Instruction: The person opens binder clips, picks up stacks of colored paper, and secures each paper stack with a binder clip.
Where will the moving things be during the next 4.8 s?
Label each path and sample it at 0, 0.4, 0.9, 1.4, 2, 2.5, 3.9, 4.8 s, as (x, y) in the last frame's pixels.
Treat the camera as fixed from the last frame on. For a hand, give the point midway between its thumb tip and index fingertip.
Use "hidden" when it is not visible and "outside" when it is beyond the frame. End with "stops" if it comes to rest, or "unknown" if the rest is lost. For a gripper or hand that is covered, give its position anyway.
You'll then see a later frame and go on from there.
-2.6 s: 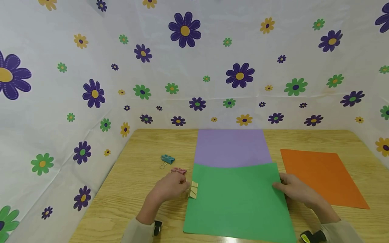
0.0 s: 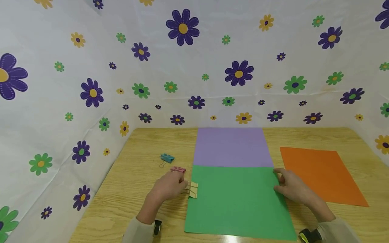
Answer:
left hand: (179, 181) (178, 180) (178, 180) (177, 175) (162, 166) (162, 167) (162, 169) (166, 170)
right hand: (263, 176) (262, 177) (263, 178) (263, 177) (258, 153) (249, 141) (231, 148) unknown

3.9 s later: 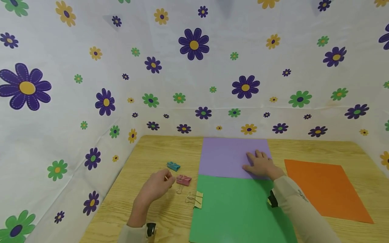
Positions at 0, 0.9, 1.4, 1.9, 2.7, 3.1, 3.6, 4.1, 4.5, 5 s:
pink binder clip: (184, 180) (184, 180) (184, 180) (184, 177) (175, 158) (167, 151) (167, 153) (170, 153) (176, 154) (182, 151)
left hand: (170, 176) (173, 177) (175, 177) (172, 176) (160, 159) (156, 159) (159, 158) (165, 159) (167, 157) (172, 153)

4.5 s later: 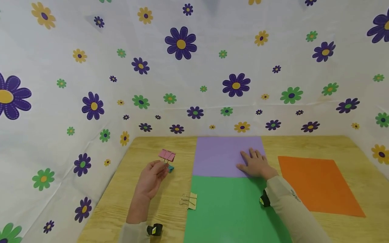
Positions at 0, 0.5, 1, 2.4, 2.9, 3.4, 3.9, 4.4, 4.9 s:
pink binder clip: (167, 156) (173, 152) (178, 152) (178, 155) (178, 156) (176, 157) stops
left hand: (159, 159) (164, 155) (169, 155) (168, 155) (168, 156) (165, 158) stops

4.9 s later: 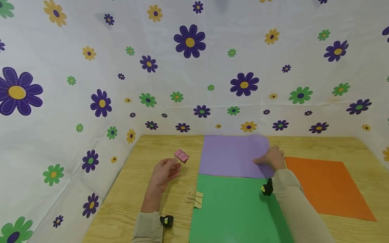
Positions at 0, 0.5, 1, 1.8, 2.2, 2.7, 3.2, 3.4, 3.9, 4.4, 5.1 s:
purple paper stack: (237, 156) (241, 155) (240, 155) (242, 152) (248, 154) (256, 151) (254, 153) (254, 152) (253, 153) stops
pink binder clip: (182, 157) (182, 156) (184, 157) (182, 155) (179, 154) (174, 152) (174, 149) (184, 151) (184, 149) (181, 148) (185, 147)
right hand: (254, 154) (258, 153) (262, 152) (265, 151) (270, 156) (278, 155) (279, 153) (279, 152) stops

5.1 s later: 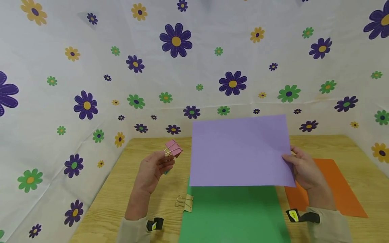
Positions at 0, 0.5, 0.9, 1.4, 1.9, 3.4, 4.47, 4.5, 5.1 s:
purple paper stack: (241, 153) (240, 152) (239, 153) (238, 156) (237, 158) (234, 161) (238, 156) stops
pink binder clip: (173, 148) (176, 153) (179, 154) (178, 154) (178, 155) (179, 155) (180, 157) stops

